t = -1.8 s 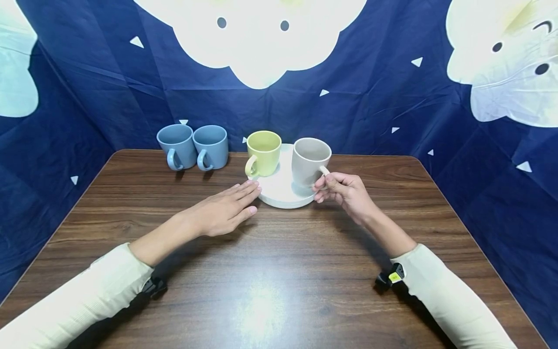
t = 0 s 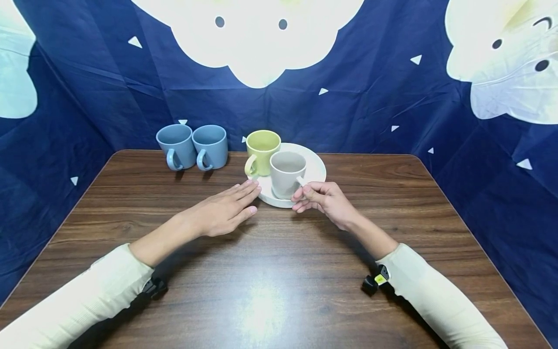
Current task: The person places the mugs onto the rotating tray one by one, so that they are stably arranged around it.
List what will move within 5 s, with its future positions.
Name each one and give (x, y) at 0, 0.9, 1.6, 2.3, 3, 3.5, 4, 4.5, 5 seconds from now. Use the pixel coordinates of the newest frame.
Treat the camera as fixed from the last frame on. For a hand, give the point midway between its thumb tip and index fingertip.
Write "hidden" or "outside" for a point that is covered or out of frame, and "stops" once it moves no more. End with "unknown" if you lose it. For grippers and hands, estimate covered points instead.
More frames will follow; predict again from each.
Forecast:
light gray mug: (288, 174) (286, 174) (287, 175) (278, 174) (275, 174) stops

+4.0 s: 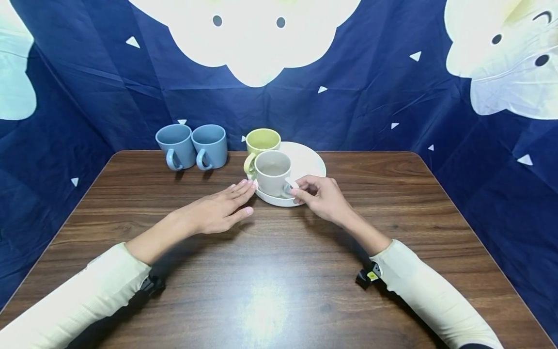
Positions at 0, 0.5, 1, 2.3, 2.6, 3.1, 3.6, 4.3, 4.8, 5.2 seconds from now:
left hand: (246, 199) (246, 199) (244, 196) (226, 196) (222, 197) (213, 190) (202, 186) (191, 184) (183, 180) (177, 175)
right hand: (283, 191) (280, 193) (281, 193) (316, 183) (317, 184) (316, 186) (315, 188) (314, 191) unknown

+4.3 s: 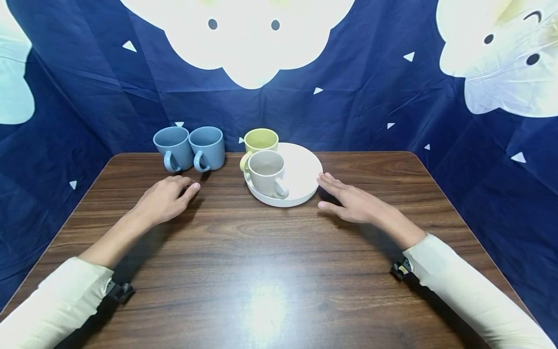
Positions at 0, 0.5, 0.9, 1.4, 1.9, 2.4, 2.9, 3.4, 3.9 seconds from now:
light gray mug: (266, 173) (265, 172) (264, 171) (263, 171) (262, 169) (260, 167) (260, 166) (259, 164) (258, 161)
yellow-green mug: (261, 144) (262, 143) (264, 143) (265, 142) (268, 142) (271, 141) (273, 141) (275, 141) (278, 142)
left hand: (188, 186) (181, 181) (175, 177) (167, 174) (160, 170) (153, 169) (150, 163) (151, 158) (158, 158)

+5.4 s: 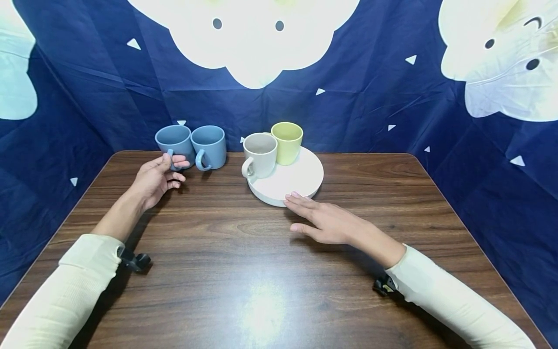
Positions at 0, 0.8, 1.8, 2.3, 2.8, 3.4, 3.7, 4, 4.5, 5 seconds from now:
blue mug: (175, 147) (175, 147) (172, 150) (171, 154) (165, 155) (162, 158) (165, 161) (167, 164) (169, 171) (173, 175)
left hand: (168, 156) (165, 157) (162, 162) (162, 166) (157, 168) (156, 173) (158, 177) (159, 182) (160, 189) (163, 196)
right hand: (280, 215) (295, 202) (310, 190) (309, 193) (307, 196) (306, 199) (305, 201) (304, 202) (302, 202) (298, 206)

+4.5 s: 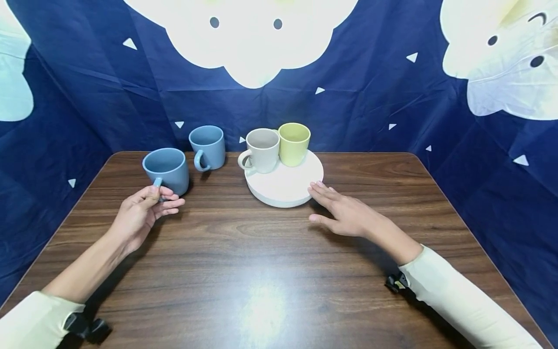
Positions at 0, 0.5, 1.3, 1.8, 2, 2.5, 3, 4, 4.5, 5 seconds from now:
blue mug: (167, 172) (171, 176) (184, 182) (190, 186) (191, 187) (198, 188) (206, 189) (213, 182) (219, 178) (223, 173)
left hand: (158, 190) (161, 197) (171, 204) (175, 208) (176, 210) (181, 212) (189, 212) (197, 206) (203, 201) (208, 195)

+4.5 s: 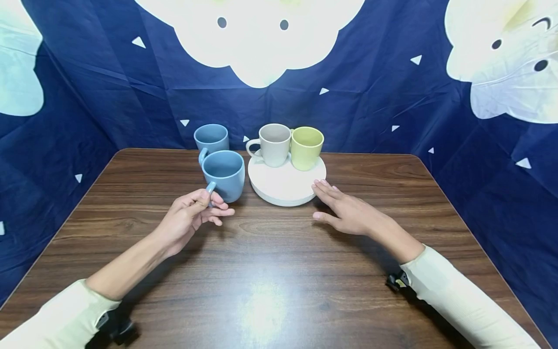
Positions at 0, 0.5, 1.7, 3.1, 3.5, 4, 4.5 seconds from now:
blue mug: (224, 175) (228, 171) (238, 163) (255, 157) (259, 159) (265, 159) (267, 160)
left hand: (208, 198) (213, 192) (226, 182) (245, 173) (250, 173) (256, 173) (259, 174)

